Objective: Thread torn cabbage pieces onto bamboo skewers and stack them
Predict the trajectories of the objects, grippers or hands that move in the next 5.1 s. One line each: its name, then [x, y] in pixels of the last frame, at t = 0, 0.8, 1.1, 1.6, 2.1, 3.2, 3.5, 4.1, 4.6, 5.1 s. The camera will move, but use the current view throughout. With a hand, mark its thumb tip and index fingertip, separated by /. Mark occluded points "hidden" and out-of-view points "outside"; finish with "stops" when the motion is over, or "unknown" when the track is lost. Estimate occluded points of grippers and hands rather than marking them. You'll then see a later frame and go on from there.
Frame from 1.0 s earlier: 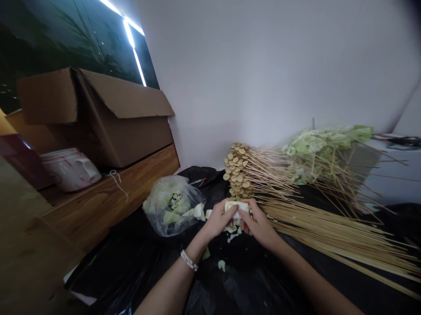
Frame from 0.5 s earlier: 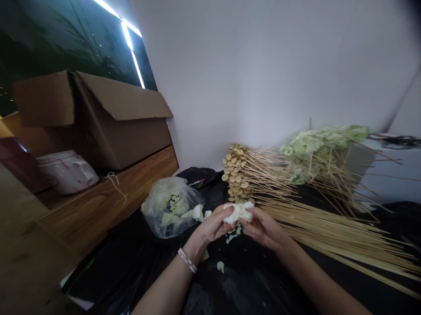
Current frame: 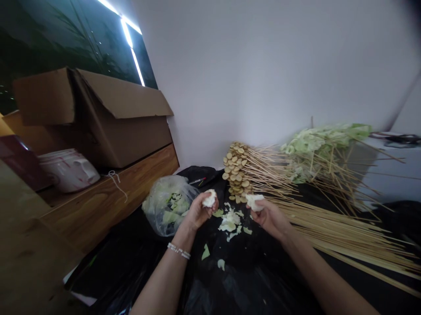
pale cabbage piece: [254, 202] [239, 209] [241, 206] [240, 208] [236, 210] [232, 208] [237, 209] [236, 209] [237, 207] [236, 204]
white cabbage chunk: [210, 199] [218, 232] [218, 232] [218, 232] [218, 232] hidden hidden hidden hidden hidden
left hand: [215, 196]/[215, 202] [238, 211]/[237, 208] [227, 201]/[226, 204] [225, 199]/[231, 201] [237, 210]/[236, 204] [235, 206]/[231, 202] [238, 212]/[237, 205] [231, 211]/[234, 207] [234, 210]/[233, 204] [237, 207]/[232, 200]
right hand: [254, 203]/[251, 201] [237, 216]/[237, 200] [237, 212]/[238, 201] [234, 216]/[236, 206] [233, 220]/[233, 209] [242, 207]/[242, 203] [238, 212]/[238, 204] [240, 211]/[246, 210] [241, 210]/[245, 209] [246, 210]/[245, 204]

